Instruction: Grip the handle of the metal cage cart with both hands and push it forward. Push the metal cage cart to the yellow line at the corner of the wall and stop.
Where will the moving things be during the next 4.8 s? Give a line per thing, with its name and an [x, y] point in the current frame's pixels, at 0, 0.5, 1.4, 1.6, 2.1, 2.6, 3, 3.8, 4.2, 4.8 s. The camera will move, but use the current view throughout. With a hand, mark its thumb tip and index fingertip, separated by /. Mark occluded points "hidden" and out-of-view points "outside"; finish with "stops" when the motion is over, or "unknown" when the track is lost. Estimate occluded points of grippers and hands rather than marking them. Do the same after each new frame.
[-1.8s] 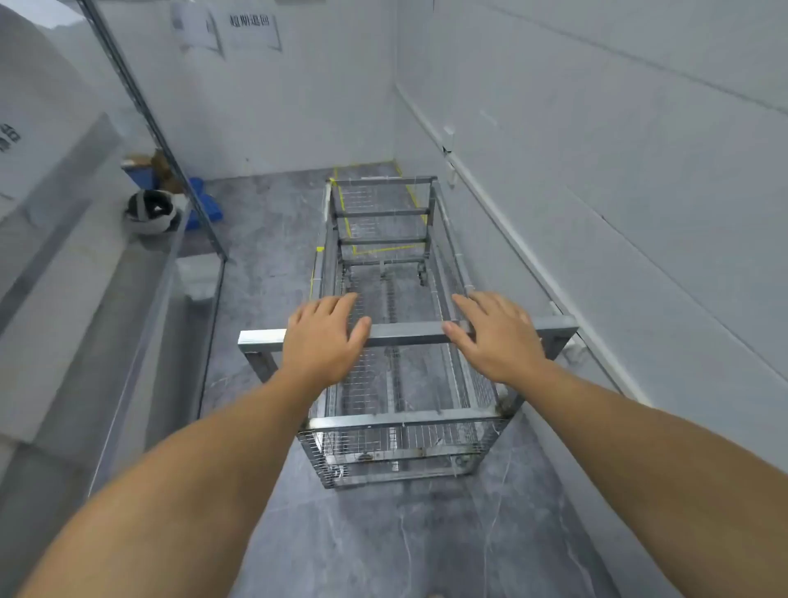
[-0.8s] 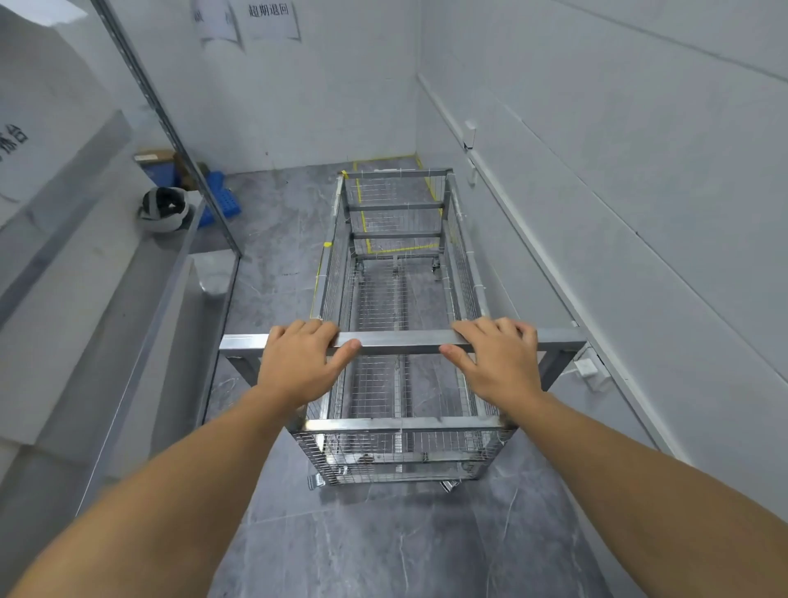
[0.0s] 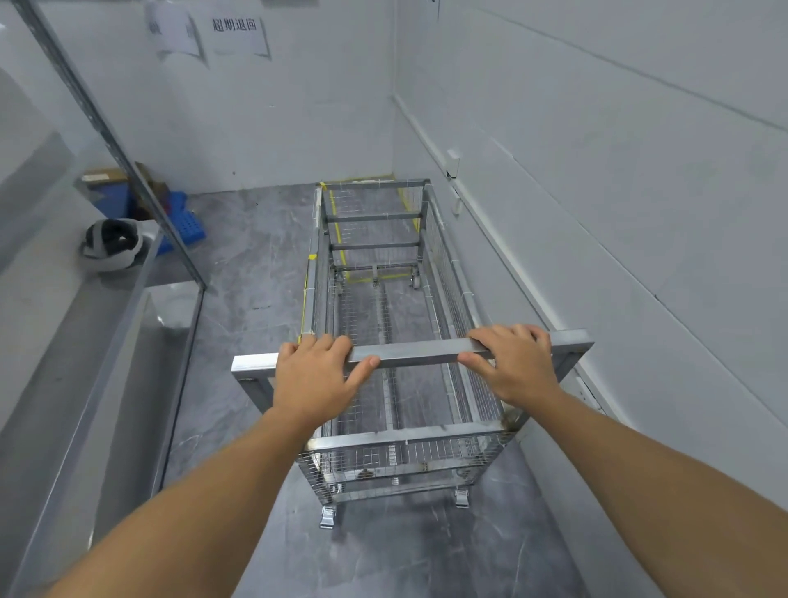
metal cage cart: [389, 346] [411, 276] [393, 191] [392, 177] [387, 146] [361, 123] [347, 113] [352, 91] stops
left hand: [372, 356]/[344, 363] [378, 281]/[355, 293] [380, 189]/[362, 204] [372, 174]/[355, 189] [362, 140]/[349, 155] [344, 116]/[333, 131] [333, 107]/[323, 117] [337, 83]/[329, 94] stops
right hand: [460, 349]/[467, 341] [449, 280]/[455, 278] [433, 189]/[439, 195] [421, 175]/[427, 181] [406, 145]/[412, 152] [384, 120]/[391, 128] [371, 108]/[377, 113] [371, 89]/[376, 95] stops

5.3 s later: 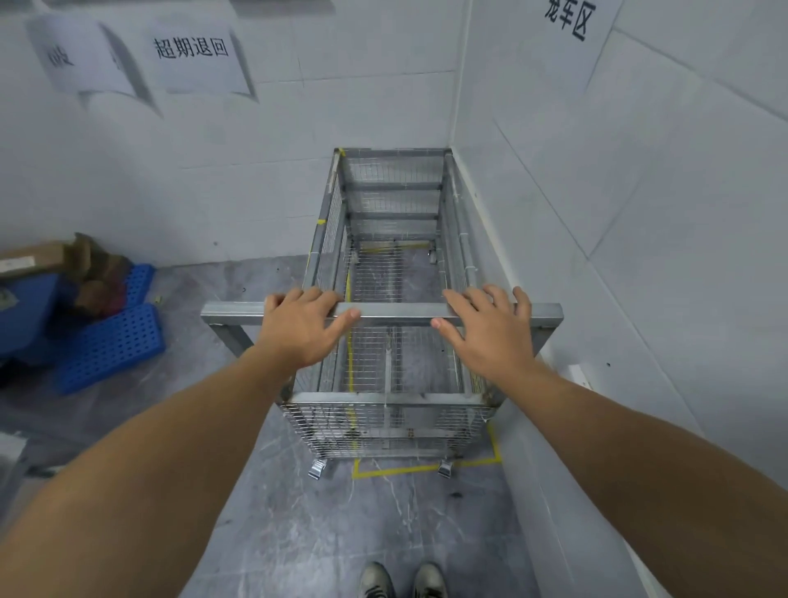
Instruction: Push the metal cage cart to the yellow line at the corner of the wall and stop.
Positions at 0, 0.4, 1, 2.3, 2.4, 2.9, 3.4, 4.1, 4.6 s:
metal cage cart: [389, 312] [384, 310] [389, 308] [397, 307] [398, 305] [386, 304] [371, 301] stops
left hand: [354, 307]/[339, 306] [353, 313]/[330, 308] [372, 310]/[350, 305] [380, 306]/[357, 301] [381, 305]/[358, 301] [368, 302]/[356, 298] [350, 306]/[338, 298] [350, 307]/[334, 301] [353, 303]/[331, 308]
right hand: [438, 317]/[447, 297] [441, 313]/[452, 296] [459, 307]/[468, 295] [467, 303]/[477, 290] [466, 301]/[476, 290] [424, 305]/[436, 292] [414, 302]/[423, 291] [416, 305]/[425, 298] [418, 305]/[428, 299]

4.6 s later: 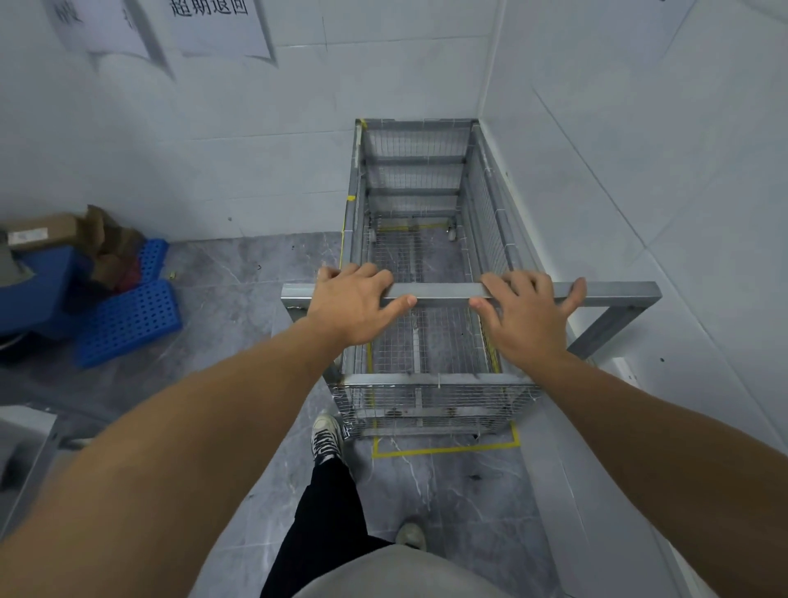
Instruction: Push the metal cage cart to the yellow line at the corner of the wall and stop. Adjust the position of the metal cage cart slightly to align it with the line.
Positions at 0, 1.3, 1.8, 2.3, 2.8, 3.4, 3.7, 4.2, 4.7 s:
metal cage cart: [428, 287] [430, 292] [427, 290] [392, 291] [367, 284] [398, 283] [426, 281] [426, 279] [380, 263]
left hand: [411, 293]/[384, 297] [413, 293]/[385, 295] [403, 296]/[378, 300] [360, 298]/[343, 294] [331, 272]/[335, 291] [346, 268]/[353, 277] [396, 274]/[391, 273] [378, 308]/[397, 265] [370, 312]/[394, 278]
right hand: [477, 296]/[485, 289] [478, 294]/[483, 287] [477, 295]/[483, 287] [475, 299]/[492, 278] [445, 288]/[481, 275] [475, 277]/[499, 262] [503, 270]/[518, 261] [496, 279]/[514, 268] [468, 277]/[517, 270]

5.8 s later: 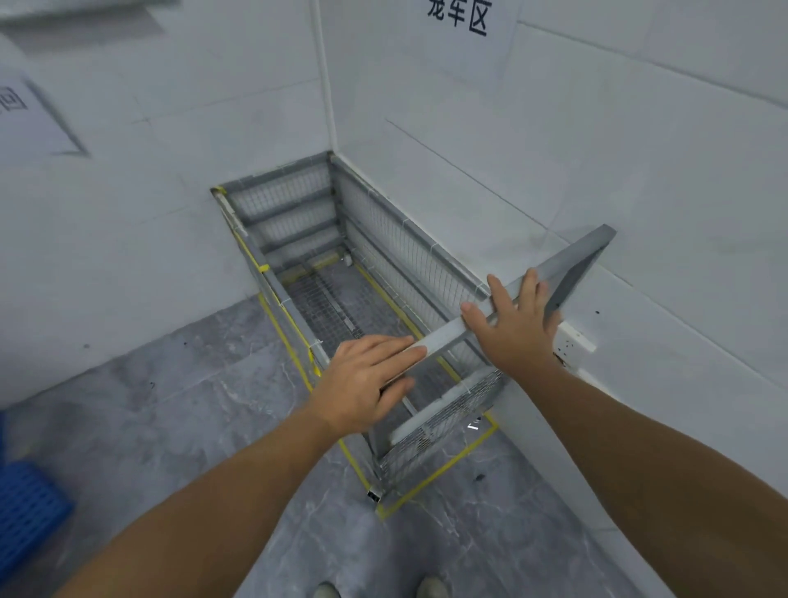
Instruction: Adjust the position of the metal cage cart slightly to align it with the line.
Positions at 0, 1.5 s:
metal cage cart: [380, 329] [481, 313]
left hand: [410, 375]/[419, 344] [476, 320]/[437, 303]
right hand: [468, 303]/[490, 277] [526, 290]/[506, 273]

